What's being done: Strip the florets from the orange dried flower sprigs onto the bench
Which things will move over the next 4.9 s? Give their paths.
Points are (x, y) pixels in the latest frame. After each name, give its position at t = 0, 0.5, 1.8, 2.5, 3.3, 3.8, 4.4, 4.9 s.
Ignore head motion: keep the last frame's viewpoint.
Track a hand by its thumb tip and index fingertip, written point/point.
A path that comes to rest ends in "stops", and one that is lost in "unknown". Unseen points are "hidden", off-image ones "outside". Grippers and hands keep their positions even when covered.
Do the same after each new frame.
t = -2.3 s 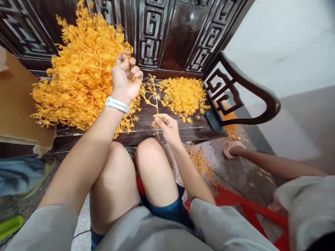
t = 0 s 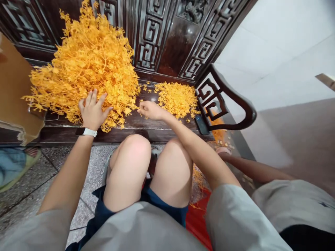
orange dried flower sprig: (133, 108) (145, 110) (147, 112) (154, 119) (169, 126) (195, 121) (230, 113) (181, 103)
left hand: (114, 107)/(108, 93) (118, 100)/(117, 93) (130, 100)/(130, 87) (127, 86)/(124, 83) (124, 77)/(118, 74) (127, 83)/(117, 78) (231, 116)/(220, 114) (185, 82)/(183, 84)
right hand: (138, 110)/(144, 112) (152, 115)/(160, 116) (152, 116)/(159, 119) (161, 124)/(169, 128) (181, 135)/(190, 140) unknown

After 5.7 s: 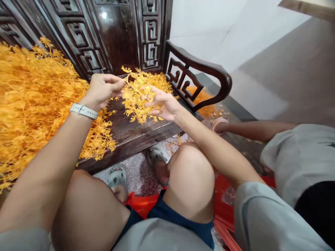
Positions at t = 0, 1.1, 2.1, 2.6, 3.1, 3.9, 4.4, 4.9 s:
orange dried flower sprig: (137, 94) (131, 95) (127, 96) (116, 92) (106, 88) (139, 90) (139, 105) (110, 94)
left hand: (126, 84)/(123, 85) (121, 82)/(131, 94) (130, 91)/(126, 95) unknown
right hand: (150, 104)/(143, 91) (135, 104)/(138, 101) (131, 90)/(139, 97) (112, 95)/(121, 102) unknown

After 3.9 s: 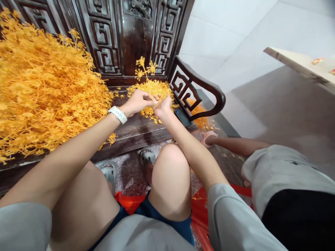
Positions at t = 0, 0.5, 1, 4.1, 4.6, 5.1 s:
orange dried flower sprig: (148, 91) (145, 104) (124, 89) (145, 103) (127, 100) (128, 107)
left hand: (159, 103)/(155, 103) (152, 106)/(147, 111) (135, 93)/(131, 101) (148, 83)/(148, 97) (133, 81)/(130, 92) (135, 97)/(134, 102)
right hand: (167, 88)/(156, 90) (172, 81)/(166, 91) (173, 76)/(169, 84) (155, 78)/(150, 92) (165, 89)/(166, 95) unknown

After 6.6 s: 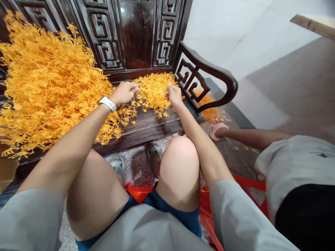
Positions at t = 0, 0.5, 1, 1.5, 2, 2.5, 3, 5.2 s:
orange dried flower sprig: (131, 102) (127, 97) (117, 85) (121, 75) (125, 76) (122, 79) (127, 81) hidden
left hand: (137, 90)/(136, 95) (131, 85)/(131, 91) (116, 80)/(117, 85) (125, 61)/(124, 73) (123, 49)/(128, 61) (112, 39)/(123, 53) (122, 58)/(126, 72) unknown
right hand: (167, 80)/(168, 90) (156, 80)/(158, 88) (160, 80)/(161, 88) (174, 74)/(174, 81) (133, 86)/(132, 92) (127, 92)/(131, 86) (134, 76)/(137, 78) (168, 69)/(162, 79)

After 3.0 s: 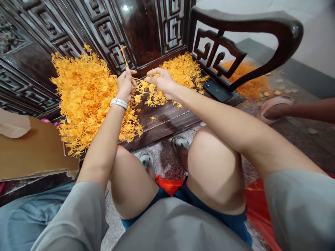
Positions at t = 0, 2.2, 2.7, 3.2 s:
orange dried flower sprig: (138, 81) hidden (143, 63) (147, 73)
right hand: (143, 74)/(146, 75) (180, 53)/(175, 67) (178, 72)/(180, 75) (156, 67)/(167, 79)

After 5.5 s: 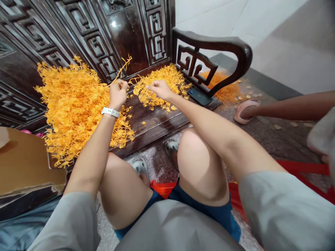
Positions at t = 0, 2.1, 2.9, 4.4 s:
orange dried flower sprig: (125, 80) (126, 82) (133, 82) (111, 74)
left hand: (130, 79)/(127, 87) (126, 83)/(128, 86) (136, 86)/(137, 89) (110, 71)/(114, 77)
right hand: (144, 84)/(152, 90) (140, 89)/(143, 88) (140, 86)/(149, 89) (161, 94)/(159, 91)

